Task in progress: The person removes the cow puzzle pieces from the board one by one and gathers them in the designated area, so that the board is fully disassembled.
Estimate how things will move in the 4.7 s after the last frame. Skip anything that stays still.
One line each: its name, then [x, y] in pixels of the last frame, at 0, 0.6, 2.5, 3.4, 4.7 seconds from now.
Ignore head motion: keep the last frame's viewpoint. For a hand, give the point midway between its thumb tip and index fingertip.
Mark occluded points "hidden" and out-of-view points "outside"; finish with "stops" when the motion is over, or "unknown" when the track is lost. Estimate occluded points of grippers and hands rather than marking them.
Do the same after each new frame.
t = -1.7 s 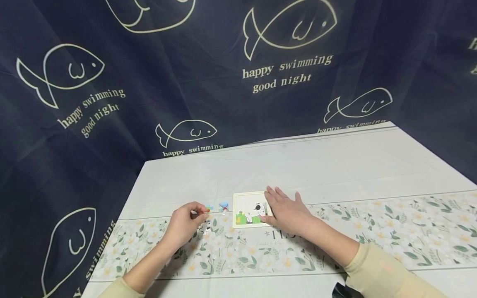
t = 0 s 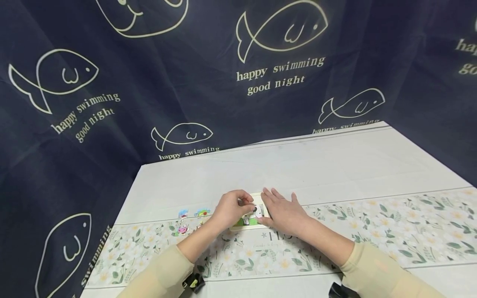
puzzle piece with large black spot: [256, 209] [255, 208] [220, 219] hidden hidden
left hand: [258, 206] [260, 211] [220, 219] [228, 220] [241, 222]

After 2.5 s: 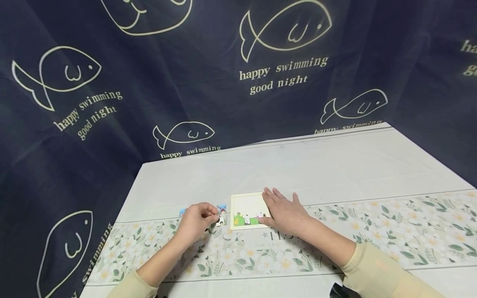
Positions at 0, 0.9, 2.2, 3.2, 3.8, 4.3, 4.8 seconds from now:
green and yellow corner puzzle piece: [238, 219] [238, 219] [238, 221] [226, 223] [198, 235] [184, 243] [180, 246]
left hand: [222, 218] [229, 220] [242, 222] [226, 219] [200, 230] [186, 238] [183, 241]

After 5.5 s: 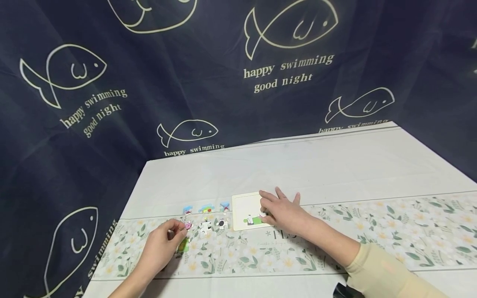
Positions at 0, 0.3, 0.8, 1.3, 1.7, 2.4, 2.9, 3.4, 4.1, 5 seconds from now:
cow legs and grass puzzle piece: [252, 220] [252, 220] [252, 220] [252, 220] [254, 220] [254, 220] [246, 217] [230, 220] [208, 234] [202, 244]
left hand: [191, 231] [198, 225] [225, 217] [249, 215] [255, 222] [254, 219] [246, 213] [228, 218] [206, 231] [202, 240]

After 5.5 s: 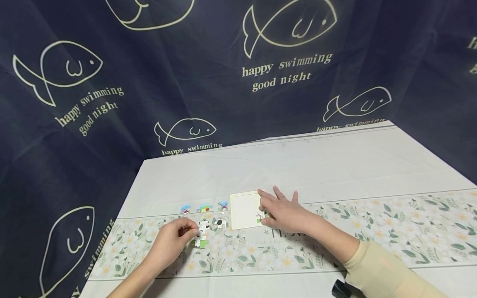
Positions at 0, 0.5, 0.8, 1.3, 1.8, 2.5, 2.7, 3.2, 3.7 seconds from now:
white and green corner puzzle piece: [260, 217] [260, 217] [260, 217] [260, 217] [260, 217] [262, 217] [262, 216] [251, 217] [231, 222]
left hand: [201, 233] [213, 224] [223, 218] [245, 214] [261, 214] [264, 213] [265, 213] [253, 212] [232, 220]
right hand: [267, 218] [268, 206] stops

